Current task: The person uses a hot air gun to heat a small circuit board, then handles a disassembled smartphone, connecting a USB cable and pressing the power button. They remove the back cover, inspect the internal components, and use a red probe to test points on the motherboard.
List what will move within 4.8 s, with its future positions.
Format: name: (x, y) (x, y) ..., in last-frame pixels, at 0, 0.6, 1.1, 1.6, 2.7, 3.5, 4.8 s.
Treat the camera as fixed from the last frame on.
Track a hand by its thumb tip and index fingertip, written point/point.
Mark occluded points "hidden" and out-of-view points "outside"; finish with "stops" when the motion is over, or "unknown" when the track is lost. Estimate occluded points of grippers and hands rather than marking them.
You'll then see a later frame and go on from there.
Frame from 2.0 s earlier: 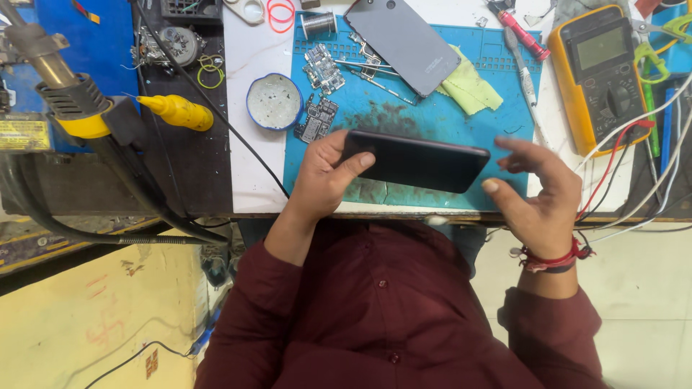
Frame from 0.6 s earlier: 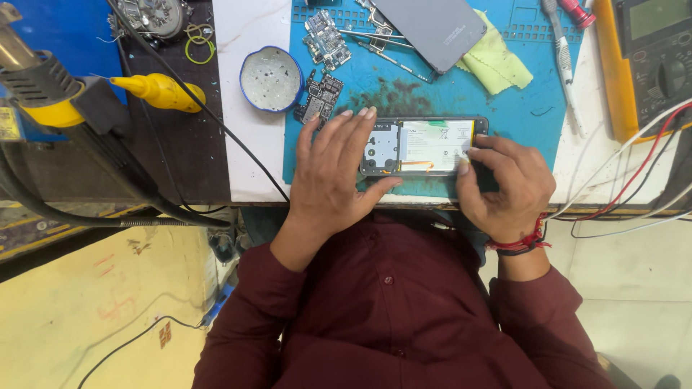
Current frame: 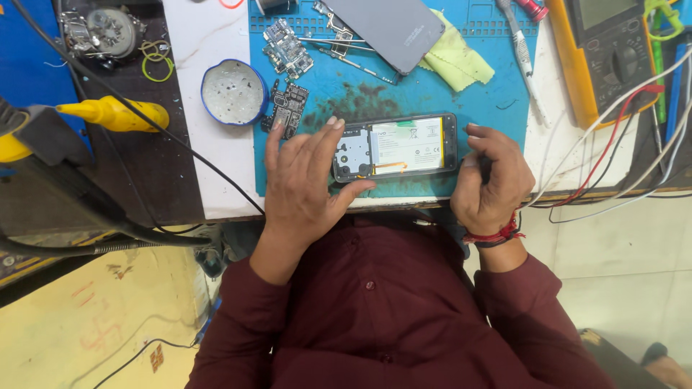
black smartphone with open back: (394, 148) (393, 145) (403, 138) (404, 121) (398, 112) (411, 136) (419, 147)
left hand: (374, 184)/(336, 122) (372, 182)/(341, 133) (365, 166)/(348, 129) (359, 136)/(346, 117) (340, 138)/(332, 106) (355, 144)/(357, 117) (364, 154)/(369, 139)
right hand: (478, 153)/(476, 141) (451, 168)/(457, 143) (466, 149)/(483, 124) (460, 149)/(494, 113) (449, 121)/(460, 116) (466, 141)/(471, 134) (457, 158)/(459, 149)

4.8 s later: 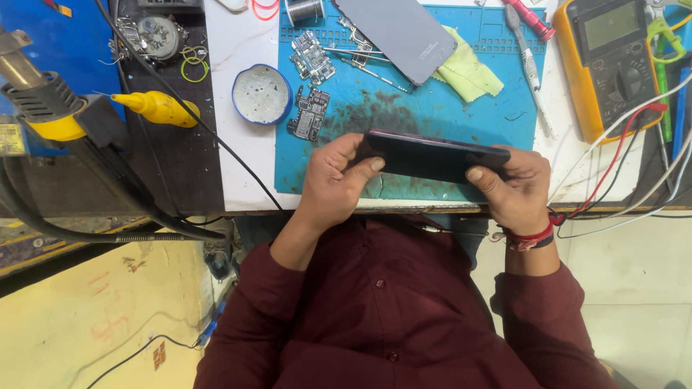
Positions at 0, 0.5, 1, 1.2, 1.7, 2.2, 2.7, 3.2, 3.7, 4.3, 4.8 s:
black smartphone with open back: (432, 158) (431, 162) (429, 166) (429, 164) (431, 157) (429, 156) (403, 166) (398, 164) (407, 153) (443, 157) (448, 144)
left hand: (380, 162)/(385, 148) (388, 167)/(390, 153) (390, 168)/(385, 160) (390, 167)/(389, 154) (384, 163)/(385, 143) (381, 162)/(381, 141) (387, 190)/(355, 98) (382, 201)/(358, 103) (417, 189)/(376, 109) (437, 192)/(445, 107) (438, 176)/(463, 103)
right hand: (469, 171)/(471, 162) (468, 174)/(469, 168) (464, 176)/(466, 168) (464, 174)/(465, 167) (466, 171)/(468, 163) (459, 174)/(463, 163) (443, 192)/(437, 181) (429, 193)/(432, 173) (424, 190)/(432, 172) (493, 187)/(502, 154) (481, 161)/(512, 139)

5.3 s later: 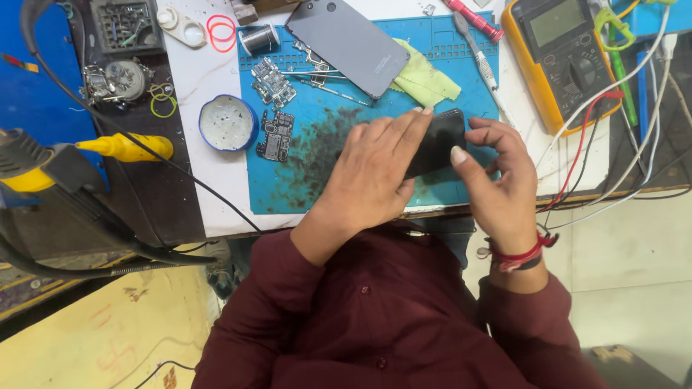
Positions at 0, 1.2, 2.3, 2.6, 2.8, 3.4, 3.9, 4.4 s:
black smartphone with open back: (416, 149) (394, 155) (395, 155) (397, 153) (395, 152) (396, 155) (418, 155) (421, 113)
left hand: (408, 182)/(426, 108) (371, 227)/(314, 144) (391, 208)/(344, 126) (403, 205)/(373, 121) (388, 190)/(378, 145) (391, 192)/(381, 150) (407, 202)/(379, 162) (390, 158)/(389, 155)
right hand: (458, 157)/(469, 139) (458, 153)/(471, 152) (458, 150)/(469, 145) (493, 160)/(506, 127) (462, 147)/(472, 135) (457, 161)/(462, 163) (428, 178)/(419, 175) (427, 142)/(419, 126)

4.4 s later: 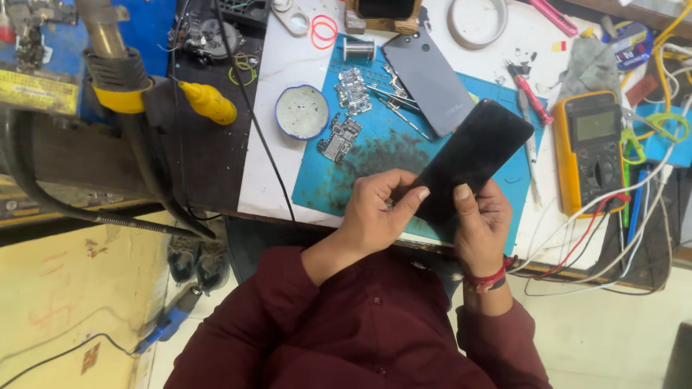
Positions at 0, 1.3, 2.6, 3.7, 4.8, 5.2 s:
black smartphone with open back: (470, 162) (470, 160) (506, 115) (495, 116) stops
small dark circuit board: (339, 137) (339, 137) (358, 149) (367, 152) stops
left hand: (425, 191)/(423, 188) (432, 204)/(425, 182) (370, 179)/(354, 149) (398, 241)/(399, 230) (367, 187)/(358, 150) (363, 184)/(360, 153)
right hand: (460, 188)/(455, 171) (478, 185)/(472, 162) (508, 158)/(503, 145) outside (449, 213)/(449, 203) (448, 209)/(448, 193)

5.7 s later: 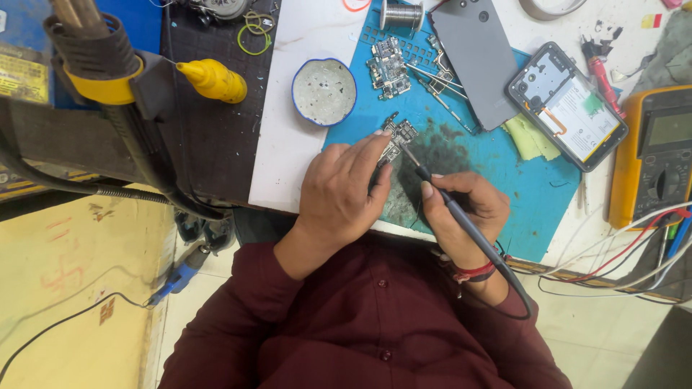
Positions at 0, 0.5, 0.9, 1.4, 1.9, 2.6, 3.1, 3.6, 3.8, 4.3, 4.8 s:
black smartphone with open back: (568, 107) (568, 107) (568, 107) (568, 107) (568, 107) (508, 162) (485, 182) (469, 183) (460, 185) (444, 185) (439, 184)
small dark circuit board: (396, 139) (397, 139) (393, 126) (382, 126) (382, 126) (396, 103) stops
soldering iron: (456, 211) (457, 210) (474, 199) hidden hidden hidden hidden hidden hidden hidden hidden
red precision screwdriver: (605, 86) (605, 86) (605, 86) (605, 86) (605, 86) (605, 86) (601, 80) (644, 136) (595, 144) (493, 158) (492, 160)
left hand: (386, 167)/(385, 130) (388, 167)/(387, 132) (385, 156)/(385, 122) (392, 264)/(391, 226) (324, 232)/(305, 214) (386, 130)/(381, 103) (428, 201)/(450, 129) (424, 208)/(439, 138) (414, 212)/(420, 136) (421, 212)/(421, 127) (426, 212)/(424, 127)
right hand: (429, 184)/(437, 182) (429, 184)/(438, 180) (443, 163)/(460, 153) unknown

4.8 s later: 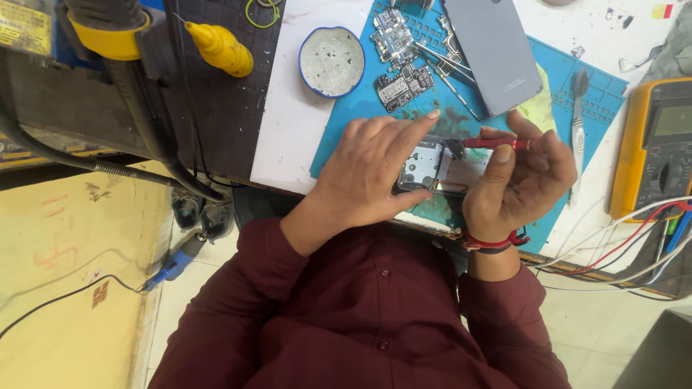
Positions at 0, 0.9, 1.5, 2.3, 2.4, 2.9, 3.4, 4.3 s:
red precision screwdriver: (501, 144) (464, 141) (468, 137) (471, 131) (476, 128) (474, 126) (474, 125) (445, 139)
left hand: (430, 199)/(432, 111) (432, 197)/(437, 108) (430, 202)/(434, 111) (426, 197)/(430, 103) (428, 197)/(438, 104) (424, 197)/(423, 97) stops
right hand: (505, 151)/(547, 141) (472, 143)/(484, 138) (484, 137)/(497, 121) (478, 131)/(486, 117) (480, 128)/(493, 112) (483, 133)/(491, 113) (475, 127)/(493, 105) (458, 125)/(490, 96)

